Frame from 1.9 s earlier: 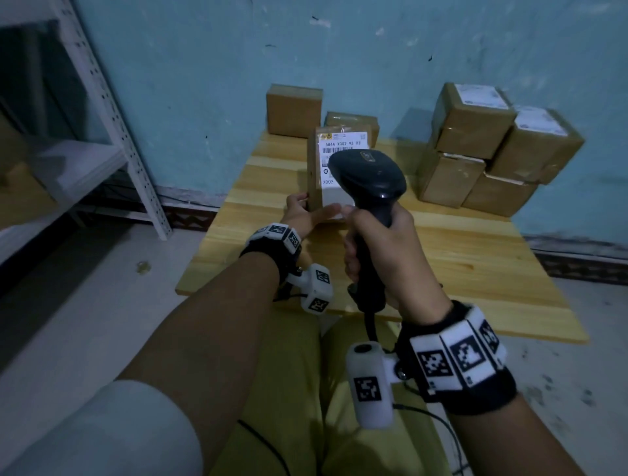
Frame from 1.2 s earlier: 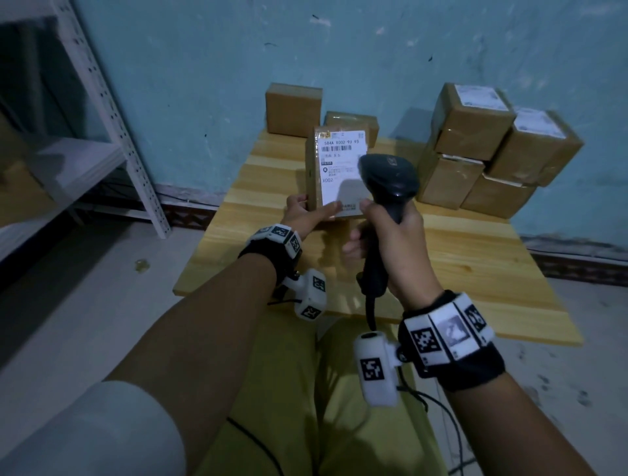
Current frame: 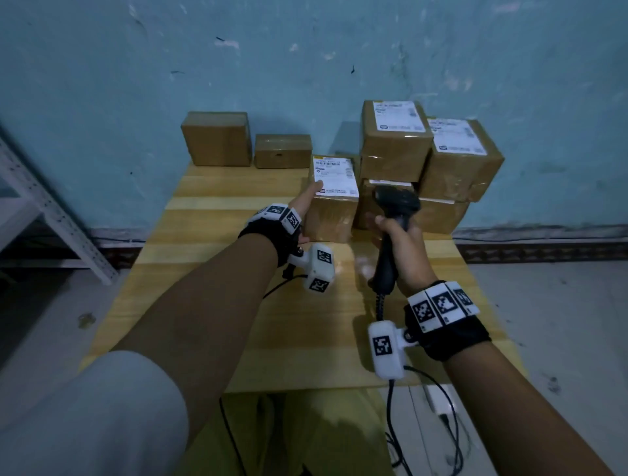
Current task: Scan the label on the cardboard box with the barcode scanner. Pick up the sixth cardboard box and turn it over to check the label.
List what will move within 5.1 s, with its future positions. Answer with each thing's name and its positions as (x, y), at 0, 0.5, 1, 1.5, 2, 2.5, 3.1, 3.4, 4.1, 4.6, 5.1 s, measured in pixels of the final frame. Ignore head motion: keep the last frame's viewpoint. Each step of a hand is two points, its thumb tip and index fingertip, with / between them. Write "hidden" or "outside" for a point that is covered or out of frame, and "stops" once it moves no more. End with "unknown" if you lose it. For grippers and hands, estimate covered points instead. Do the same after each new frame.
black barcode scanner: (391, 233) (397, 248) (399, 250) (397, 250) (397, 251) (397, 251) (369, 246) (319, 240) (283, 144) (290, 130) (289, 132)
taped cardboard box with label: (332, 197) (327, 198) (333, 194) (337, 189) (338, 188) (341, 188) (336, 178) stops
small flat cardboard box: (283, 151) (283, 151) (283, 151) (283, 151) (283, 151) (283, 151) (283, 151) (283, 151) (283, 151) (283, 151) (267, 155)
left hand: (328, 178)/(313, 206) (332, 221)/(296, 190) (332, 217)/(306, 186) (338, 210)/(309, 194) (341, 211)/(310, 196) (347, 218)/(314, 202) (297, 207)/(272, 209) (254, 218)/(237, 219) (237, 168)/(240, 163) (248, 149)/(251, 150) (235, 132)/(240, 145)
right hand: (372, 220)/(375, 212) (386, 230)/(383, 227) (385, 234)/(388, 232) (382, 235)/(387, 233) (384, 238)/(387, 233) (384, 237)/(386, 235) (352, 239)/(358, 230) (300, 237)/(307, 230) (258, 130)/(275, 137) (277, 125)/(284, 132) (274, 126)/(285, 135)

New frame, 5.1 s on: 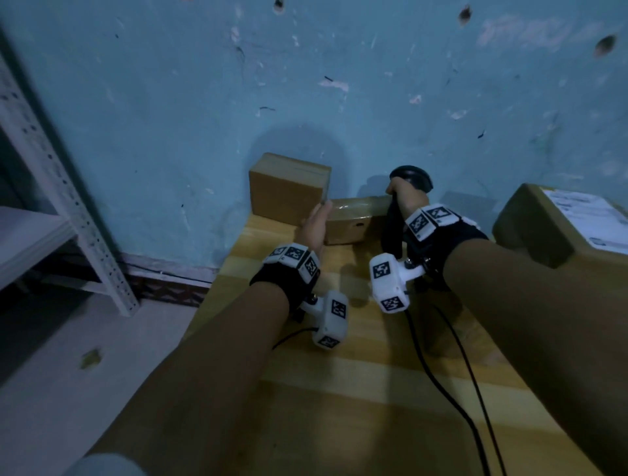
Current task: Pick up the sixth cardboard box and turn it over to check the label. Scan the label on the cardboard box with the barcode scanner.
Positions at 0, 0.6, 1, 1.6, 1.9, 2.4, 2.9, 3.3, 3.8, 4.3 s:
black barcode scanner: (400, 203) (447, 260) (493, 331) (525, 425) (540, 417) (530, 438) (460, 464) (454, 465) (445, 471) outside
small flat cardboard box: (355, 220) (352, 263) (344, 287) (341, 314) (339, 325) (327, 315) (311, 312) (325, 330) (326, 334) (318, 317)
left hand: (332, 194)/(326, 204) (344, 311)/(328, 293) (350, 398)/(312, 350) (293, 419)/(253, 338) (302, 469)/(265, 348) (263, 403)/(243, 370) (276, 397)/(239, 350) (300, 387)/(249, 341) outside/(310, 379) (315, 475)/(306, 408)
right hand: (385, 193)/(391, 203) (415, 232)/(425, 239) (462, 334)/(446, 288) (490, 419)/(470, 369) (490, 397)/(486, 387) (485, 440)/(468, 390) (416, 437)/(409, 444) (417, 456)/(390, 430) outside/(396, 412) (426, 475)/(402, 426)

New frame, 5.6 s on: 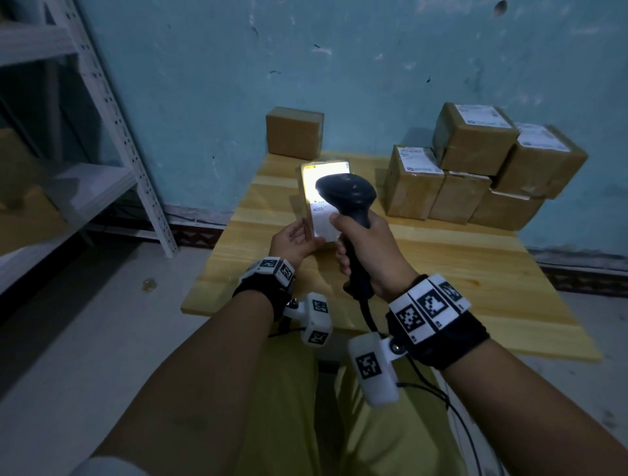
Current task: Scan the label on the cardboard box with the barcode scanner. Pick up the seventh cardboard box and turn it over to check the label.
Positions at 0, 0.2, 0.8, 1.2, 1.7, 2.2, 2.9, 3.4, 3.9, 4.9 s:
black barcode scanner: (352, 224) (354, 226) (360, 228) (359, 227) (373, 221) (430, 163) (532, 100) (528, 113) (544, 96) (353, 93)
small flat cardboard box: (322, 201) (322, 201) (323, 200) (322, 200) (327, 194) (383, 138) (478, 94) (478, 101) (485, 101) (485, 101)
left hand: (320, 242)/(309, 222) (320, 242)/(309, 223) (320, 244)/(308, 225) (322, 245)/(308, 226) (326, 230)/(324, 222) (380, 147)/(384, 150) (497, 71)/(470, 103) (488, 80)/(470, 110) (471, 66)/(447, 90) (219, 98)/(215, 104)
right hand: (330, 217)/(338, 225) (332, 222)/(339, 228) (337, 219)/(344, 228) (336, 220)/(344, 227) (352, 209)/(357, 216) (402, 145)/(408, 154) (512, 83)/(513, 90) (510, 94)/(505, 102) (517, 83)/(520, 94) (335, 75)/(338, 89)

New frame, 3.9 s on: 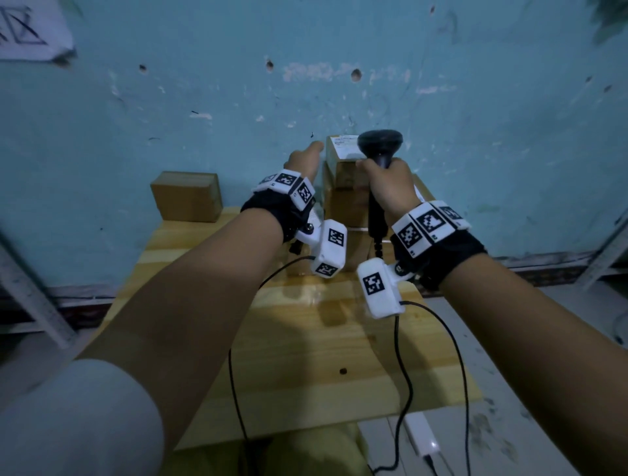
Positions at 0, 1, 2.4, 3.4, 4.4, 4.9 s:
black barcode scanner: (379, 174) (219, 171) (228, 208) (274, 329) (266, 292) (265, 304)
larger brown cardboard box: (186, 196) (186, 196) (180, 208) (206, 329) (211, 307) (214, 309)
left hand: (321, 143)/(311, 159) (64, 187)/(66, 190) (138, 180)/(140, 191) (176, 327)/(165, 315) (170, 293)/(173, 293) (184, 285)/(187, 306)
right hand: (355, 162)/(360, 173) (197, 155)/(202, 168) (212, 195)/(215, 204) (242, 301)/(261, 314) (219, 311)/(257, 277) (232, 301)/(247, 296)

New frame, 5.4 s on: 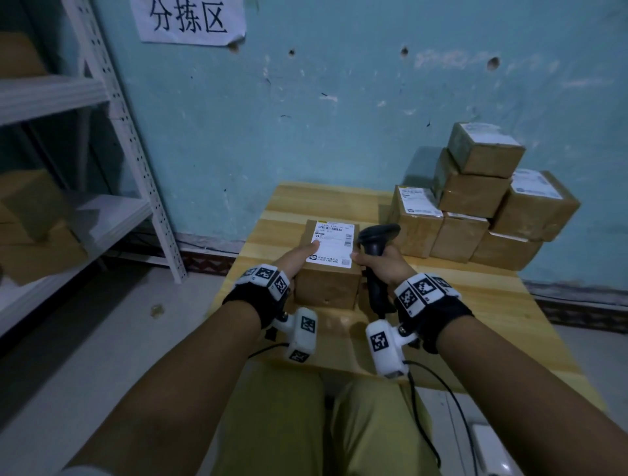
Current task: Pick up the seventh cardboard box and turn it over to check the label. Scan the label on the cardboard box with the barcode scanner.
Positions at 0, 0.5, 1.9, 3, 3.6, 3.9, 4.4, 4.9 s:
black barcode scanner: (376, 263) (380, 242) (343, 281) (373, 262) (376, 207) (374, 211) (365, 203) (405, 242)
larger brown cardboard box: (329, 263) (336, 237) (326, 238) (336, 238) (361, 200) stops
left hand: (330, 240)/(318, 256) (327, 243)/(314, 231) (321, 257)/(302, 234) (331, 234)/(324, 229) (347, 200)/(359, 208) (347, 201)/(360, 210) (357, 192)/(358, 204) (398, 234)/(397, 242)
right hand: (342, 257)/(361, 254) (357, 247)/(375, 231) (326, 265)/(329, 270) (350, 249)/(355, 252) (354, 204)/(363, 214) (360, 209)/(364, 217) (343, 215)/(358, 214) (380, 276)/(411, 252)

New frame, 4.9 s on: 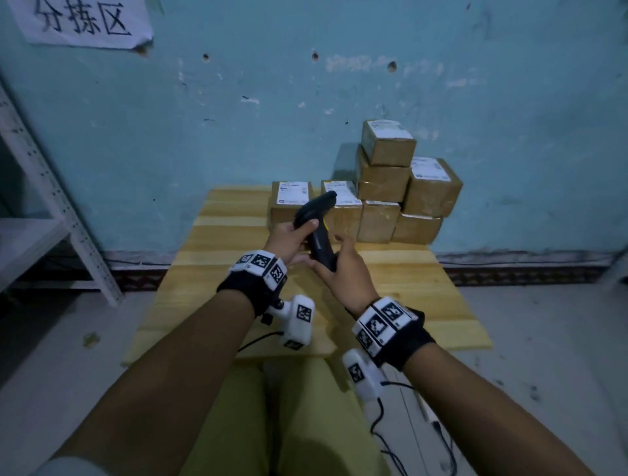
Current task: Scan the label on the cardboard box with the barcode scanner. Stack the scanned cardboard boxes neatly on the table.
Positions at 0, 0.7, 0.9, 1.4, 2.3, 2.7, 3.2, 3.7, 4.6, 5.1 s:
black barcode scanner: (318, 231) (441, 271) (438, 269) (427, 267) (433, 285) (433, 285) (433, 285) (433, 285) hidden hidden
small flat cardboard box: (389, 142) (389, 142) (389, 142) (389, 142) (389, 142) (385, 138) (374, 132) (250, 141) (212, 187) (215, 182)
left hand: (317, 224)/(316, 231) (447, 283)/(438, 272) (441, 285)/(430, 267) (427, 282)/(415, 273) (357, 170)/(361, 166) (374, 130)/(369, 145) (359, 122)/(379, 131) (233, 139)/(233, 141) (202, 202)/(197, 193) (208, 200)/(202, 198)
right hand: (304, 264)/(331, 239) (425, 292)/(444, 285) (422, 294)/(440, 286) (414, 297)/(433, 283) (378, 186)/(401, 179) (391, 138)/(413, 137) (370, 132)/(386, 124) (247, 154)/(265, 148) (201, 203)/(231, 192) (208, 197)/(233, 189)

